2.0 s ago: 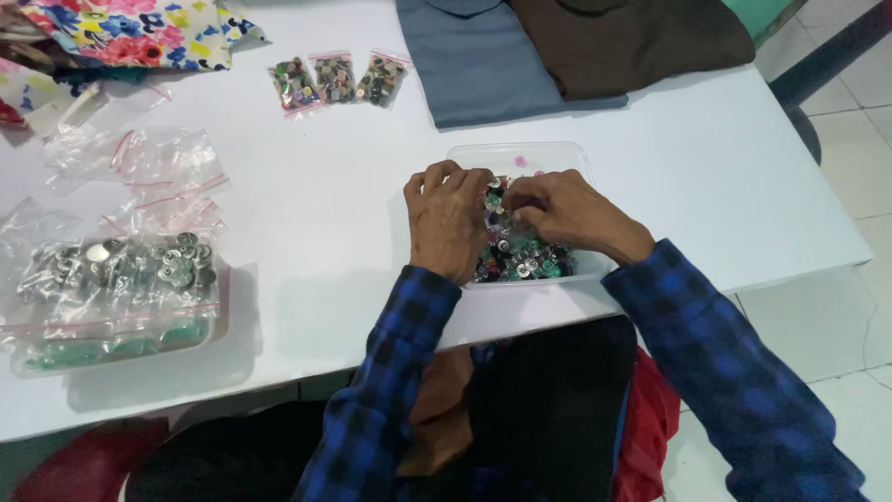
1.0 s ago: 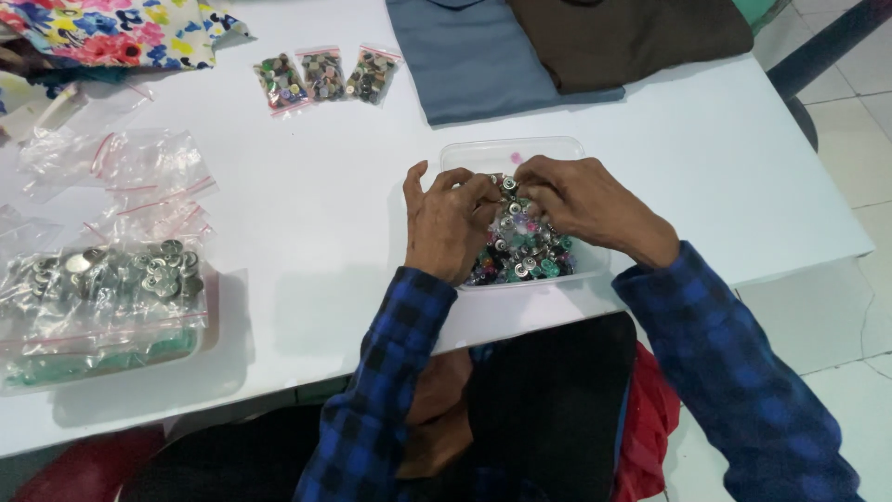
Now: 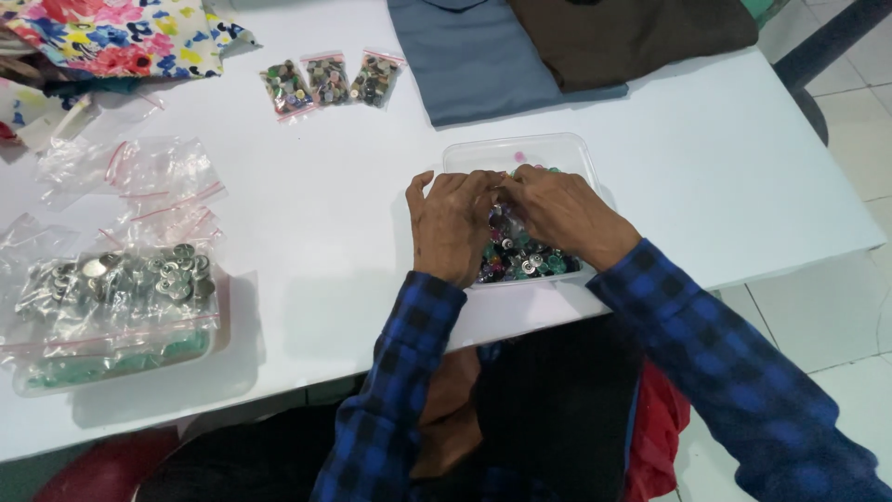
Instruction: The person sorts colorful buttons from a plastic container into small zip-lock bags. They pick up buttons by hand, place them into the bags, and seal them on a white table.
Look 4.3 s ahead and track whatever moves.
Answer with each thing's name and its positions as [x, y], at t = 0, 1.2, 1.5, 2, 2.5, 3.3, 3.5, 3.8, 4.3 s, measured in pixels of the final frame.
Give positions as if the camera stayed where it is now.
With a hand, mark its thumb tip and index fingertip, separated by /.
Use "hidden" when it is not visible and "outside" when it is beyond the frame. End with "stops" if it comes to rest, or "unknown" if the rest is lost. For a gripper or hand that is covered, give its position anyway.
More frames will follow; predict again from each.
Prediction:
left hand: [489, 197]/[499, 187] [486, 192]/[493, 185] [484, 193]/[490, 186] [489, 189]/[498, 183] [343, 250]/[342, 240] [342, 259]/[339, 244] [342, 261]/[333, 242] stops
right hand: [521, 205]/[512, 201] [507, 193]/[496, 193] [513, 180]/[498, 178] [514, 179]/[500, 168] [358, 248]/[352, 247] [357, 257]/[348, 243] [353, 260]/[344, 236] stops

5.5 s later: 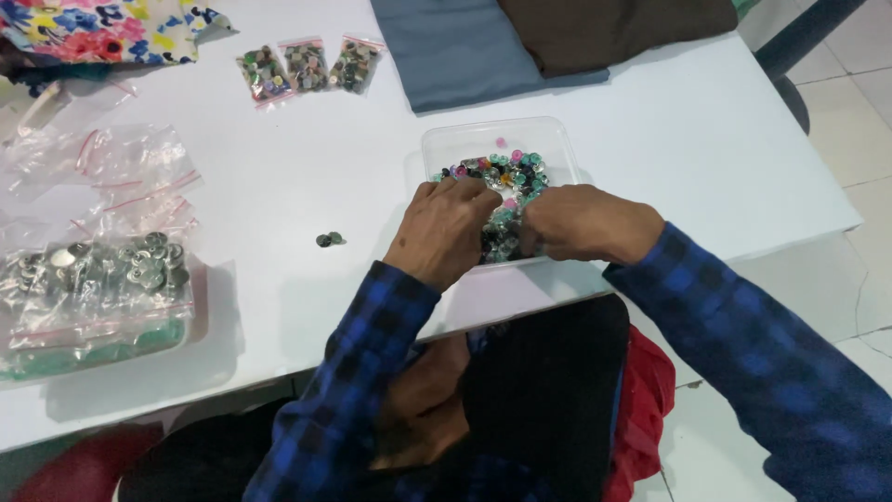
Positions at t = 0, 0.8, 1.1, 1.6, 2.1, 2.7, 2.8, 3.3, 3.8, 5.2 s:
left hand: [480, 214]/[494, 208] [480, 193]/[488, 194] [479, 190]/[494, 179] [479, 187]/[495, 165] [475, 189]/[494, 166] [492, 197]/[496, 169] [502, 202]/[497, 169] [496, 204]/[501, 201] [493, 201]/[496, 199] [311, 267]/[301, 256]
right hand: [550, 245]/[534, 256] [536, 205]/[528, 198] [530, 216]/[521, 214] [525, 196]/[511, 189] [517, 175]/[507, 179] [514, 180]/[505, 177] [512, 193]/[500, 182] [538, 204]/[524, 202] [526, 194]/[507, 183] [333, 255]/[331, 246]

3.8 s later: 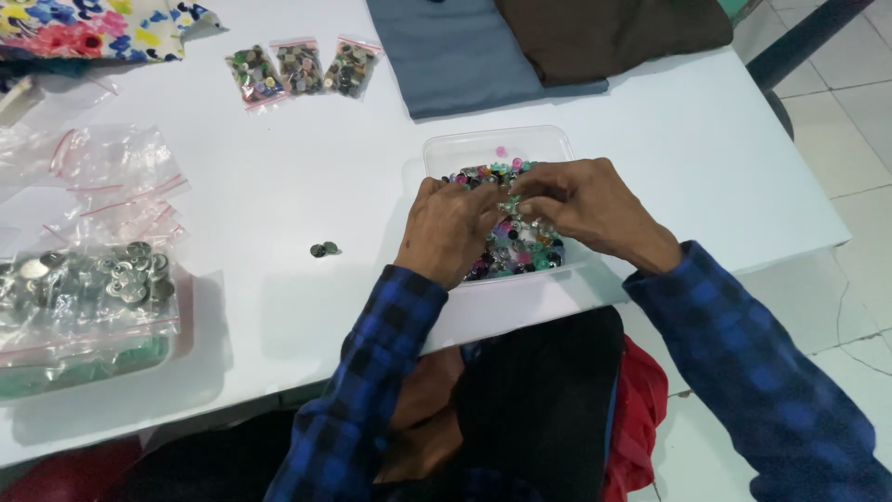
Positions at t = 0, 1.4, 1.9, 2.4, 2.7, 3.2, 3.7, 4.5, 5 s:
left hand: [493, 212]/[496, 211] [303, 279]/[292, 268] [303, 276]/[291, 267] [305, 273]/[289, 268] [306, 272]/[288, 268] [299, 276]/[293, 277] [305, 274]/[303, 272] [309, 277]/[309, 275] [310, 274]/[311, 273]
right hand: [528, 206]/[509, 195] [327, 266]/[324, 257] [325, 265]/[322, 254] [318, 273]/[319, 242] [318, 274]/[323, 246] [315, 274]/[317, 244] [320, 271]/[323, 246] stops

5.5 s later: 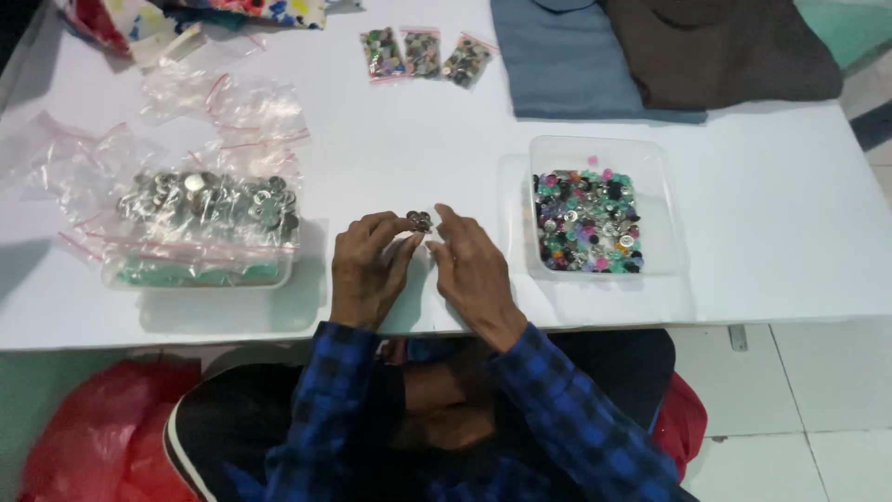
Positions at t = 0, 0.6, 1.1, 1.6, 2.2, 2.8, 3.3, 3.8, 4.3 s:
left hand: [420, 237]/[414, 226] [590, 200]/[601, 194] [595, 215]/[599, 189] [587, 214]/[594, 209] [572, 205]/[591, 204] [404, 240]/[405, 232] [403, 238]/[393, 227] [403, 233]/[400, 232] [414, 239]/[406, 235]
right hand: [433, 240]/[438, 206] [647, 214]/[632, 211] [622, 198]/[609, 196] [611, 208]/[602, 198] [635, 175]/[624, 165] [422, 241]/[420, 235] [418, 241]/[428, 223] [419, 233]/[430, 220] [422, 234]/[437, 215]

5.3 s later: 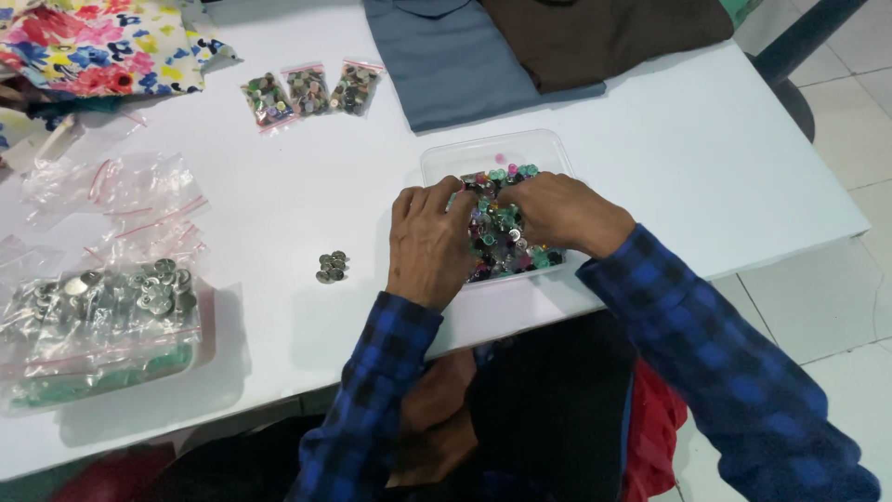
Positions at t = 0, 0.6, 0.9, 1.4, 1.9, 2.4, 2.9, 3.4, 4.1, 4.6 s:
left hand: [460, 221]/[472, 205] [462, 217]/[473, 205] [467, 225]/[473, 195] [474, 221]/[479, 207] [472, 222]/[476, 217] [477, 229]/[480, 222] [463, 232]/[460, 238] [323, 302]/[313, 302] [318, 296]/[311, 293] [269, 287]/[264, 284]
right hand: [533, 215]/[504, 206] [516, 202]/[511, 198] [495, 213]/[486, 197] [484, 193]/[471, 190] [511, 186]/[502, 186] [500, 200]/[493, 193] [475, 233]/[470, 221] [338, 296]/[331, 292] [338, 284]/[331, 270] [308, 272]/[306, 268]

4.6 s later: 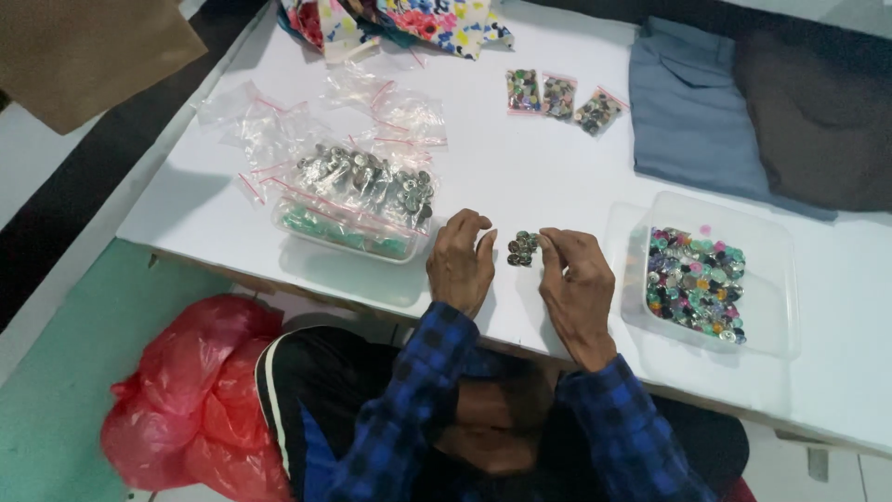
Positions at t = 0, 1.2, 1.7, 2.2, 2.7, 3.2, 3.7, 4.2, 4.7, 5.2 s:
small clear zip-lock bag with red strip: hidden [476, 128] [571, 188] [580, 208] [550, 226] [532, 256] [531, 283] [519, 295] [470, 275] [475, 271]
left hand: [492, 232]/[489, 227] [472, 228]/[475, 223] [562, 212]/[530, 170] [603, 216]/[562, 193] [538, 218]/[545, 213] [492, 250]/[530, 239] [515, 285]/[516, 280] [506, 272]/[492, 265] [461, 258]/[458, 249] [466, 250]/[467, 242]
right hand: [545, 235]/[542, 231] [493, 132]/[484, 129] [591, 197]/[578, 195] [613, 220]/[605, 217] [572, 232]/[577, 205] [562, 260]/[541, 257] [556, 286]/[532, 280] [521, 284]/[524, 255] [543, 241]/[513, 234] [544, 244]/[521, 233]

